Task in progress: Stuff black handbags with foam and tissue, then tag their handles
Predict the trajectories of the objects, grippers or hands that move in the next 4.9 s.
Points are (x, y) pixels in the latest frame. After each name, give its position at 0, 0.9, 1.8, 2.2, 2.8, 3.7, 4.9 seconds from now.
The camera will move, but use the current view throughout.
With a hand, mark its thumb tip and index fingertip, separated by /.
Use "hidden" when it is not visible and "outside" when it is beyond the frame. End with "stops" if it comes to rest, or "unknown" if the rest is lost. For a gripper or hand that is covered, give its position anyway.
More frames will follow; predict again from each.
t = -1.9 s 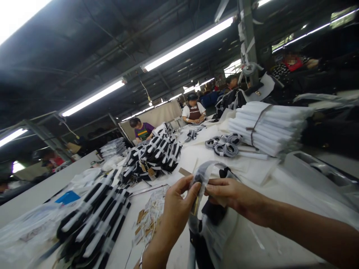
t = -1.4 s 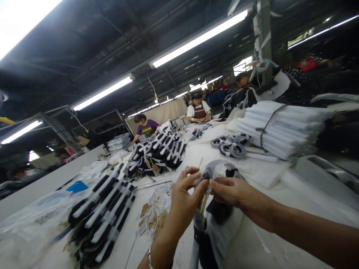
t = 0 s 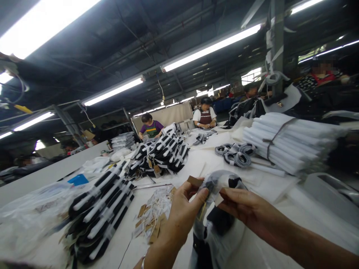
black handbag wrapped in tissue: (219, 224) (227, 215) (232, 222) (232, 224) (233, 217) (232, 219) hidden
white paper strip: (217, 200) (209, 194) (209, 193) (208, 190) (211, 194) (216, 193) hidden
left hand: (209, 189)/(205, 180) (210, 195)/(210, 182) (210, 196)/(212, 184) (206, 194)/(209, 185) (204, 199)/(205, 182) (220, 191)/(216, 188) unknown
right hand: (224, 188)/(213, 190) (211, 191)/(209, 187) (217, 191)/(213, 195) (214, 193)/(210, 190) (214, 193)/(213, 195) (221, 192)/(213, 185) outside

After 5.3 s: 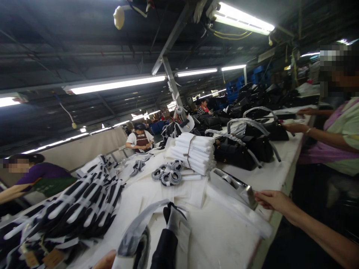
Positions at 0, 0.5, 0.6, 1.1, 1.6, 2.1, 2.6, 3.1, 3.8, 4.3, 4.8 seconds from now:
white paper strip: hidden hidden (133, 259) (139, 259) (142, 263) (131, 263) (139, 258) (140, 251) (141, 237) stops
piece of clear tape: hidden (233, 206) (216, 217) outside outside hidden hidden hidden hidden hidden hidden
brown and white hang tag with string: hidden hidden hidden hidden hidden hidden hidden hidden outside outside (57, 268)

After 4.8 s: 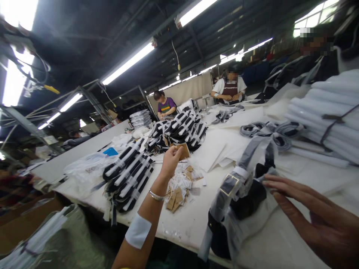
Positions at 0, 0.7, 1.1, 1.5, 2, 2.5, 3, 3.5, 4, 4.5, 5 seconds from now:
black handbag wrapped in tissue: (244, 203) (243, 211) (251, 229) (253, 222) (242, 207) stops
brown and white hang tag with string: (183, 152) (218, 150) (246, 170) (280, 196) (338, 238) (350, 228) (355, 244) (303, 229) (319, 229) (306, 213) (316, 230)
left hand: (184, 147)/(183, 151) (220, 134)/(208, 123) (321, 248)/(321, 217) (308, 218)/(314, 210) outside/(339, 221) outside/(347, 217) (336, 193)/(318, 187) (289, 168)/(278, 163) (276, 165)/(273, 160) (264, 163)/(254, 152) (253, 160)/(243, 151)

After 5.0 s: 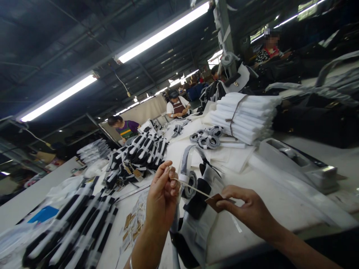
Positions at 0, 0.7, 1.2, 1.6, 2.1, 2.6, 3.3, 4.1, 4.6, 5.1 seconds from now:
brown and white hang tag with string: (216, 203) (205, 217) (221, 236) (222, 241) (222, 243) (223, 244) (200, 244) (180, 243) (181, 238) (169, 224)
left hand: (172, 170)/(169, 165) (176, 181)/(181, 177) (197, 220)/(193, 211) (190, 215)/(191, 221) (186, 208)/(186, 218) (168, 200)/(174, 203) (182, 215)/(185, 214) (149, 231)/(154, 230) (161, 229)/(163, 216) (165, 231)/(165, 224)
right hand: (216, 203)/(221, 207) (195, 206)/(196, 207) (195, 206)/(199, 209) (193, 210)/(198, 213) (191, 213)/(193, 214) (194, 213)/(200, 221) (180, 207)/(182, 209) (187, 235)/(184, 230) (185, 231)/(174, 235) (176, 227)/(167, 222)

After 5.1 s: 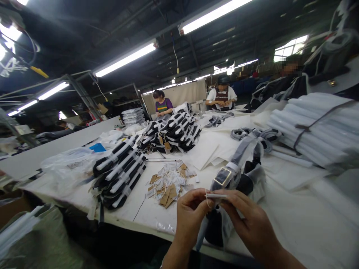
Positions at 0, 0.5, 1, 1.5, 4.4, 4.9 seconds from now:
black handbag wrapped in tissue: (236, 188) (236, 188) (236, 188) (238, 200) hidden hidden
brown and white hang tag with string: (217, 197) (214, 193) (214, 203) (189, 228) hidden hidden
left hand: (213, 200)/(210, 195) (215, 199)/(212, 188) (216, 207)/(219, 199) (187, 228)/(180, 221) unknown
right hand: (224, 203)/(215, 194) (227, 199)/(212, 188) (223, 204)/(210, 191) (222, 199)/(213, 189) outside unknown

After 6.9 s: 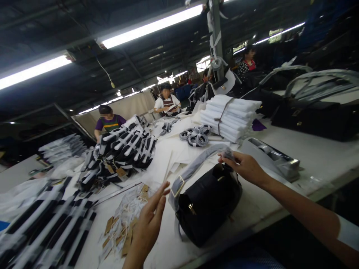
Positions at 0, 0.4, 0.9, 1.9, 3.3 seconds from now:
black handbag with gold clasp: (209, 203) (208, 201) (210, 206) (216, 219) (206, 202)
left hand: (164, 196)/(166, 183) (173, 184)/(167, 172) (176, 189)/(178, 186) (191, 198)/(191, 190) (217, 236)/(216, 211)
right hand: (223, 159)/(220, 158) (233, 166)/(227, 165) (224, 155)/(219, 163) (212, 193)/(207, 184) (222, 210)/(212, 204)

